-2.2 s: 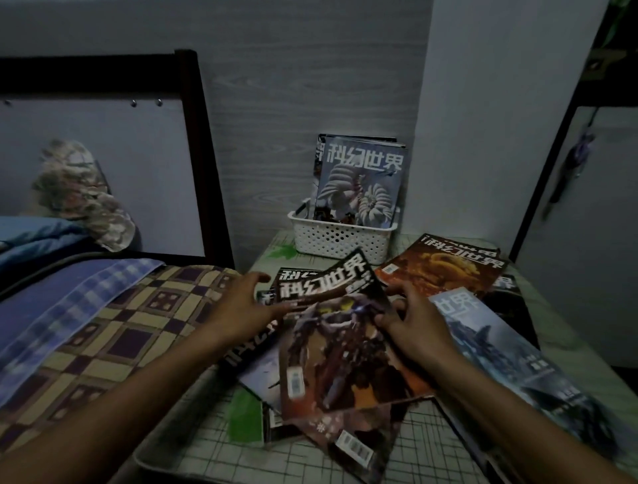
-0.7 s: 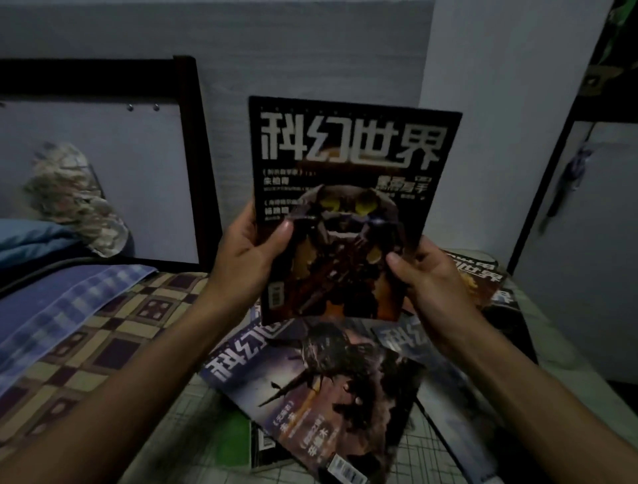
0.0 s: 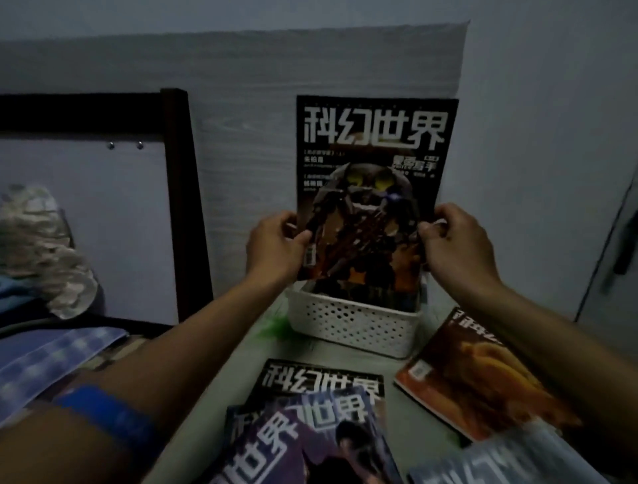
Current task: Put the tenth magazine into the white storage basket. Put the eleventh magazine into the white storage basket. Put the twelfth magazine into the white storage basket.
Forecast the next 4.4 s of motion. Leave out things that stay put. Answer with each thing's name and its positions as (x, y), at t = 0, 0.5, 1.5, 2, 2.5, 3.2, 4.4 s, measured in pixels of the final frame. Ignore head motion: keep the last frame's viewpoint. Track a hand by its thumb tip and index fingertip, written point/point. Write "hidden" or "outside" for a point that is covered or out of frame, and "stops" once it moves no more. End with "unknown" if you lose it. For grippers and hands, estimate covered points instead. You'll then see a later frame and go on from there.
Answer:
magazine with armored robot cover: (369, 197) (374, 252) (383, 275) (383, 275) (383, 275) hidden hidden
purple spaceship magazine: (284, 461) (284, 461) outside (333, 355) (373, 180) (371, 255) (379, 269)
dark blue illustrated magazine: (344, 424) (344, 424) (344, 424) (344, 424) (344, 424) (344, 424) outside
left hand: (309, 230)/(308, 227) (325, 269)/(317, 264) (302, 409)/(301, 369) (255, 373)/(275, 364) (308, 204)/(306, 195) (319, 275)/(320, 269) (251, 470)/(231, 430)
right hand: (422, 219)/(418, 214) (411, 282)/(415, 278) outside/(352, 411) (398, 370)/(389, 345) (422, 200)/(421, 198) (404, 284)/(406, 281) outside

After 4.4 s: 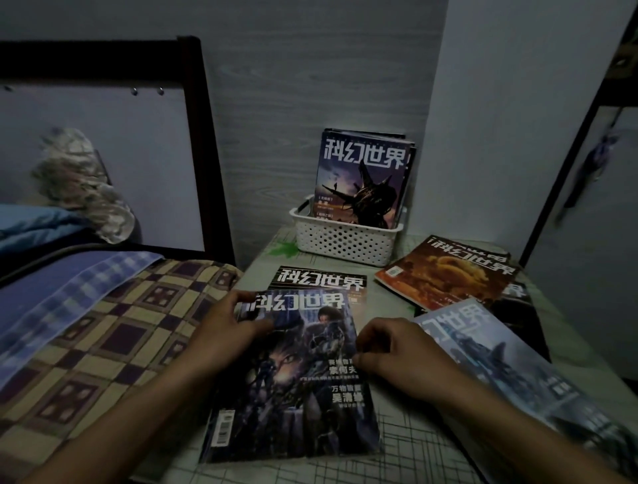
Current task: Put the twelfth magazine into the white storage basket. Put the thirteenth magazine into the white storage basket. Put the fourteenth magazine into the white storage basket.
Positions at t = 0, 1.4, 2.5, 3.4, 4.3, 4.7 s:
dark blue illustrated magazine: (296, 369) (352, 183) (353, 181) hidden hidden hidden
sepia magazine with dark sphere: (319, 282) (319, 282) (313, 327) (356, 173) (357, 186) (357, 186)
pale gray-blue spacecraft magazine: (513, 369) (513, 369) (513, 369) (513, 369) (497, 401) (489, 404)
left hand: (275, 312)/(261, 292) (315, 195)/(311, 190) (280, 307)/(286, 275) (317, 174)/(316, 166) (371, 315)/(360, 327) (403, 355)/(410, 326)
right hand: (349, 357)/(354, 347) (390, 204)/(392, 208) (360, 320)/(368, 315) (394, 172)/(395, 167) (485, 322)/(514, 327) (495, 343)/(501, 330)

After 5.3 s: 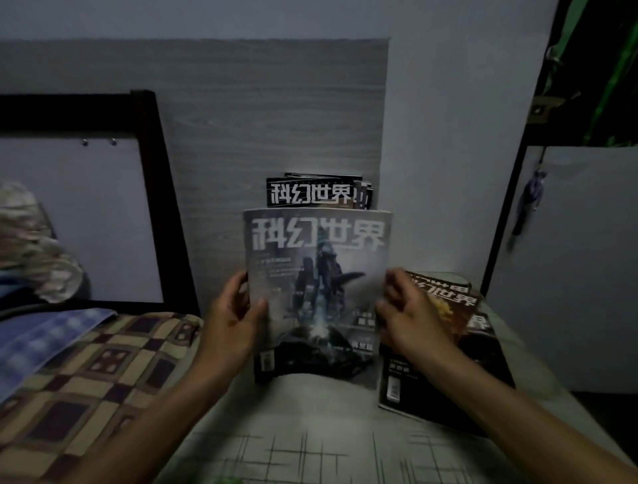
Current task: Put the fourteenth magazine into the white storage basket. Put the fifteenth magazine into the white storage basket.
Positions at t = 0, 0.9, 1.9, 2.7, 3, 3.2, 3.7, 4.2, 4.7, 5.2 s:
pale gray-blue spacecraft magazine: (317, 294) (314, 229) (310, 214) (322, 224) (319, 222) (319, 222) (319, 222) (319, 222) (319, 222) hidden
orange dragon magazine: (449, 304) (449, 304) (449, 304) (449, 304) (449, 304) (399, 303) (438, 319) (449, 312) (329, 169) (317, 224)
left hand: (262, 296)/(266, 265) (279, 245)/(277, 235) (297, 225)/(289, 203) (312, 230)/(298, 217) (298, 250)/(277, 243) (351, 291)/(343, 275) (392, 321)/(370, 315) (380, 311)/(389, 304) (285, 194)/(286, 200) (283, 246)/(273, 248)
right hand: (374, 298)/(364, 279) (349, 238)/(356, 236) (336, 217)/(347, 198) (335, 220)/(349, 208) (352, 246)/(370, 240) (414, 297)/(421, 283) (450, 354)/(446, 349) (467, 338)/(463, 335) (370, 182)/(371, 179) (349, 243)/(362, 233)

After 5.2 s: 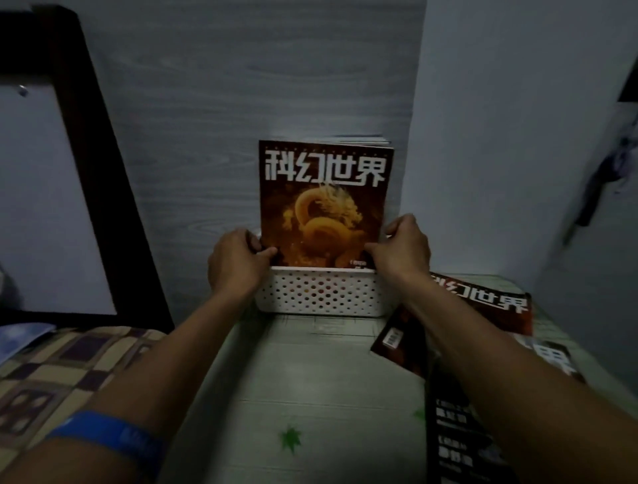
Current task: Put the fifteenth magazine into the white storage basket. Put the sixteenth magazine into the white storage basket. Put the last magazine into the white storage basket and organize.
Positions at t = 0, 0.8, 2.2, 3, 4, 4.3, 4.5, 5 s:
orange dragon magazine: (323, 215) (337, 216) hidden hidden hidden hidden hidden hidden
black magazine with gray figures: (483, 419) outside (323, 211) (323, 211) hidden hidden hidden hidden
dark red magazine with shadowy figure: (459, 319) (459, 319) (459, 319) (497, 421) (322, 177) (322, 217) (322, 220) (328, 218)
left hand: (273, 244)/(258, 248) (473, 468)/(474, 460) (262, 252)/(246, 239) (453, 393)/(432, 386) (264, 202)/(257, 180) (301, 256)/(283, 211) (301, 260)/(293, 221) (304, 253)/(281, 192)
right hand: (366, 240)/(386, 226) outside/(619, 464) (380, 246)/(394, 231) (507, 437)/(499, 387) (378, 163)/(377, 145) (335, 219)/(379, 185) (332, 235)/(360, 194) (350, 208)/(394, 164)

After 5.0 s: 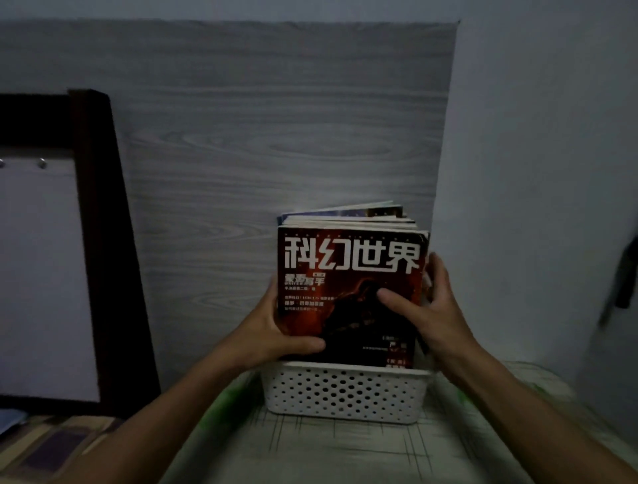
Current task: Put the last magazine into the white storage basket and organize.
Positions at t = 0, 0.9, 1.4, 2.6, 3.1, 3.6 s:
left hand: (325, 347)/(297, 270) (334, 269)/(332, 218) (318, 360)/(314, 305) (305, 340)/(300, 287) (329, 277)/(331, 228) (299, 446)/(261, 364)
right hand: (379, 297)/(421, 244) (378, 267)/(370, 219) (376, 362)/(384, 299) (398, 277)/(394, 235) (351, 280)/(359, 231) (385, 442)/(419, 361)

